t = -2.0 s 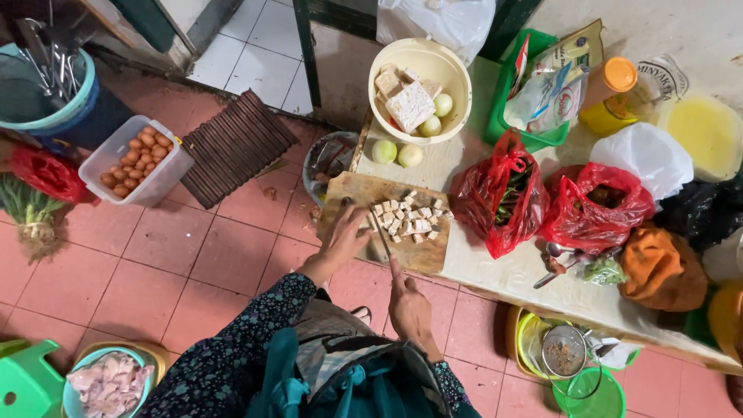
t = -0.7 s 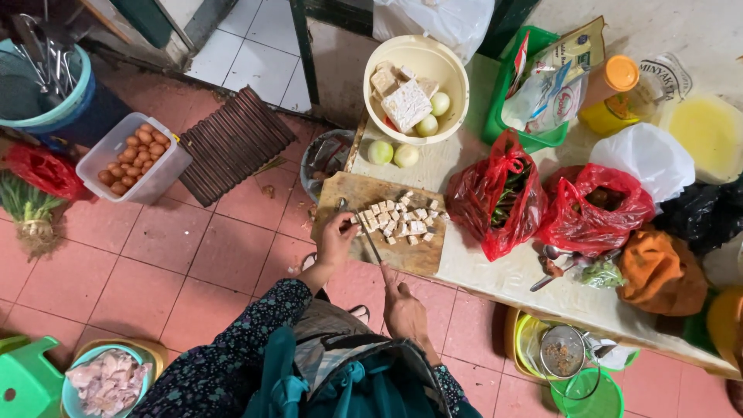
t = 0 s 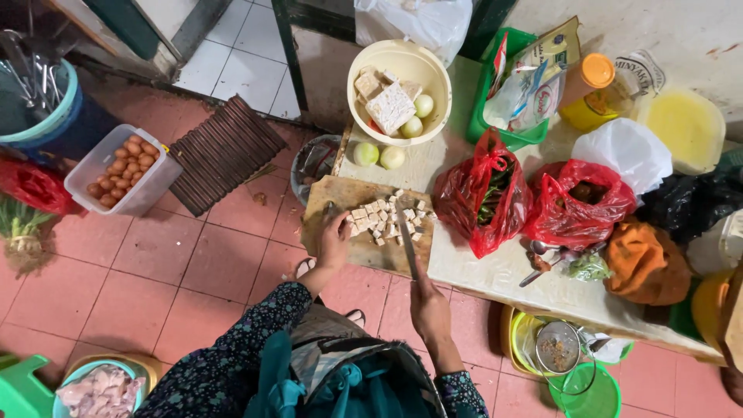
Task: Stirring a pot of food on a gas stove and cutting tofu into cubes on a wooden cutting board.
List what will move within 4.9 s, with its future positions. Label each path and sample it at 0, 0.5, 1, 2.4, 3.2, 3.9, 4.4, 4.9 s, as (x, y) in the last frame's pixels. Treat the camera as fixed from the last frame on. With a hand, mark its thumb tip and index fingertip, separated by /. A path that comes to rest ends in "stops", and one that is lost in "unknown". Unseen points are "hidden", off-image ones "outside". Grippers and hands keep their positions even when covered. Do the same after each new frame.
kitchen knife: (409, 246) (429, 241) (433, 238) (406, 236) (366, 236) (368, 247) (368, 244) (363, 249)
flat tofu slab: hidden hidden hidden (392, 83) (335, 209) (342, 223) (352, 228) (348, 229)
left hand: (350, 225)/(348, 213) (387, 207)/(382, 185) (380, 108)/(391, 93) (405, 89)/(417, 79) (332, 231)/(335, 214) (346, 232)/(336, 205) (356, 245)/(353, 198) (354, 248)/(348, 209)
right hand: (410, 286)/(415, 257) (442, 279)/(439, 246) (430, 269)/(438, 242) (400, 272)/(411, 248) (367, 265)/(371, 238) (371, 284)/(377, 256) (373, 282)/(377, 254) (368, 291)/(373, 263)

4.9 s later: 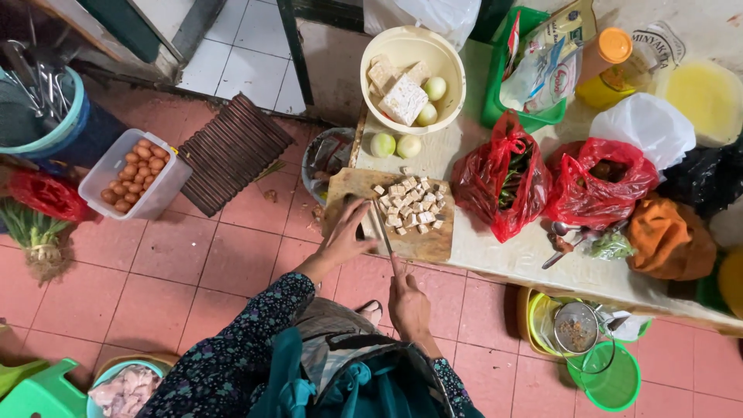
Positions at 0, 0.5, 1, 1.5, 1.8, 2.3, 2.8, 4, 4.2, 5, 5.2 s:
kitchen knife: (385, 240) (380, 237) (382, 238) (414, 252) (413, 257) (397, 253) (386, 246) (383, 246) (381, 249) (378, 247) (378, 241)
left hand: (376, 240)/(368, 202) (370, 222)/(363, 204) (369, 223)/(365, 204) (365, 226)/(387, 217) (383, 219)/(388, 218) (367, 239)/(367, 206) (365, 236)/(370, 214) (365, 235)/(365, 214) (362, 237)/(365, 214) (364, 234)/(358, 217) (359, 232)/(352, 213)
right hand: (393, 282)/(397, 254) (388, 283)/(391, 251) (389, 274)/(390, 245) (415, 294)/(423, 266) (415, 295)/(422, 270) (403, 293)/(407, 265) (401, 285)/(396, 253) stops

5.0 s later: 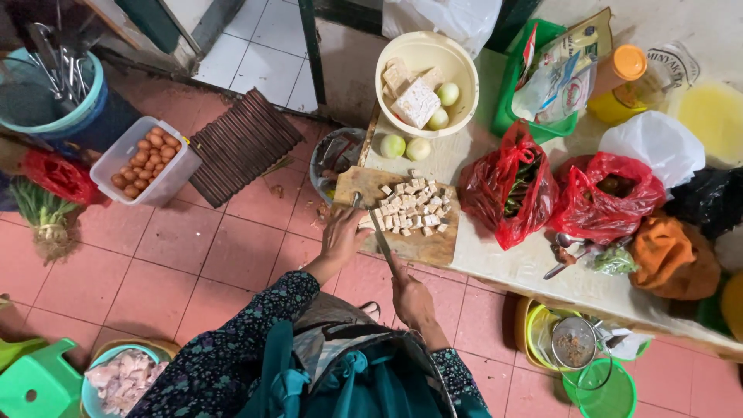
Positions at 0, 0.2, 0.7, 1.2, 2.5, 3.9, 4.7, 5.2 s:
kitchen knife: (383, 244) (383, 238) (379, 241) (381, 242) (395, 238) (415, 240) (411, 226) (416, 230)
left hand: (370, 231)/(365, 213) (364, 228)/(359, 209) (367, 226)/(361, 213) (362, 226)/(356, 211) (375, 218)/(372, 205) (367, 234)/(374, 218) (396, 204)/(398, 195) (402, 207)/(404, 201)
right hand: (394, 282)/(394, 252) (398, 284)/(398, 255) (394, 285)/(390, 255) (396, 284)/(395, 254) (401, 286)/(405, 256) (422, 284)/(427, 254) (419, 273)/(424, 244) (421, 273)/(430, 244)

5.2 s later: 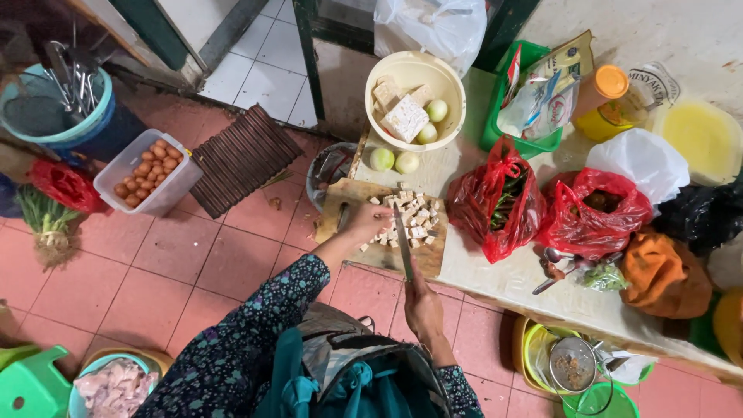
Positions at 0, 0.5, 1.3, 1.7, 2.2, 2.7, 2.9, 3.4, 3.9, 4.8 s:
kitchen knife: (403, 243) (393, 244) (390, 240) (404, 242) (391, 249) (382, 243) (385, 248) (400, 243) (419, 245) (441, 248)
left hand: (390, 220)/(393, 214) (351, 234)/(347, 227) (379, 219)/(379, 211) (392, 216)/(393, 209) (350, 248)/(353, 237) (365, 222)/(368, 217) (369, 222)/(374, 220) (384, 220)/(385, 215) (383, 206)/(384, 195) (423, 199)/(428, 206)
right hand: (407, 285)/(416, 257) (400, 291)/(405, 262) (401, 290)/(403, 260) (407, 283)/(416, 254) (400, 295)/(405, 266) (399, 293)/(396, 263) (402, 295)/(397, 264) (407, 287)/(411, 259) (427, 289)/(435, 261) (431, 279)/(450, 253)

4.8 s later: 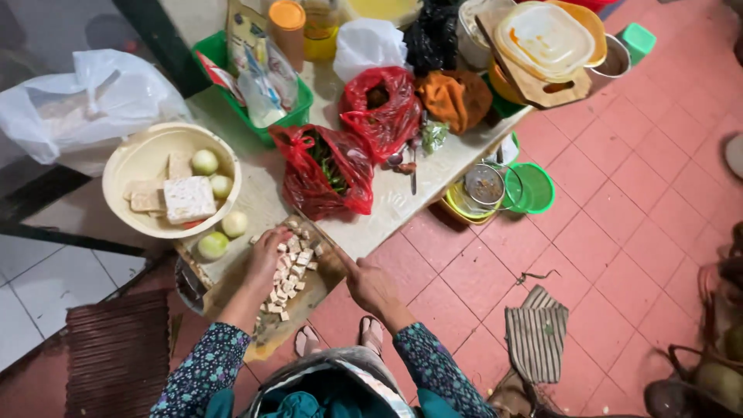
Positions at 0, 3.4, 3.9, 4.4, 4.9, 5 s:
kitchen knife: (331, 243) (317, 207) stops
wooden cutting board: (276, 287) (276, 287) (276, 287) (276, 287) (273, 264) (272, 267)
green plastic colander: (528, 188) (580, 162) (446, 187) (377, 94) (359, 68) (359, 68)
left hand: (278, 232)/(288, 230) (552, 152)/(549, 151) (468, 277)/(430, 269) (370, 218)/(339, 222) (252, 304)/(235, 317) (236, 313)/(237, 323)
right hand: (348, 275)/(337, 246) (609, 154)/(599, 149) (512, 231)/(512, 231) (424, 149)/(420, 151) (382, 151)/(370, 123) (369, 189)/(356, 173)

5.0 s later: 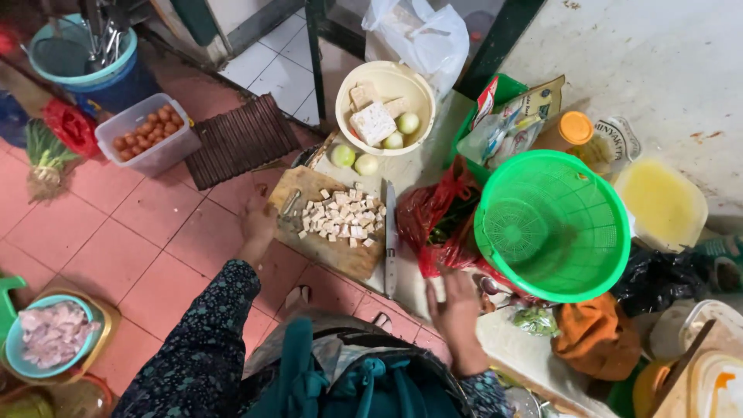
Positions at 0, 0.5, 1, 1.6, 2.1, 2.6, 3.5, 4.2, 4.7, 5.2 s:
kitchen knife: (390, 237) (400, 231) (380, 182) (383, 206) (378, 211) (482, 127) (614, 220) (398, 193) (394, 239) (402, 229)
wooden cutting board: (326, 222) (328, 218) (328, 218) (323, 214) (323, 224) (394, 176) (506, 100) (327, 208) stops
pile of tofu cubes: (344, 216) (344, 216) (344, 216) (344, 216) (339, 222) (415, 175) (521, 226) stops
small tofu slice: hidden hidden hidden hidden hidden hidden hidden (359, 89) (375, 91) (376, 103)
left hand: (277, 207)/(269, 211) (346, 180)/(360, 176) (335, 176)/(348, 171) (301, 190)/(285, 158) (291, 200)/(289, 178) (349, 135)/(350, 109) (446, 56)/(436, 10) (295, 159)/(287, 140) (378, 99)/(377, 98) (362, 113)/(369, 98)
right hand: (425, 280)/(436, 260) (394, 267)/(409, 251) (378, 211)/(385, 195) (379, 223)/(387, 210) (374, 227)/(383, 212) (476, 195)/(495, 168) (559, 254)/(567, 241) (383, 226)/(382, 227) (370, 269)/(378, 263) (379, 259)/(383, 259)

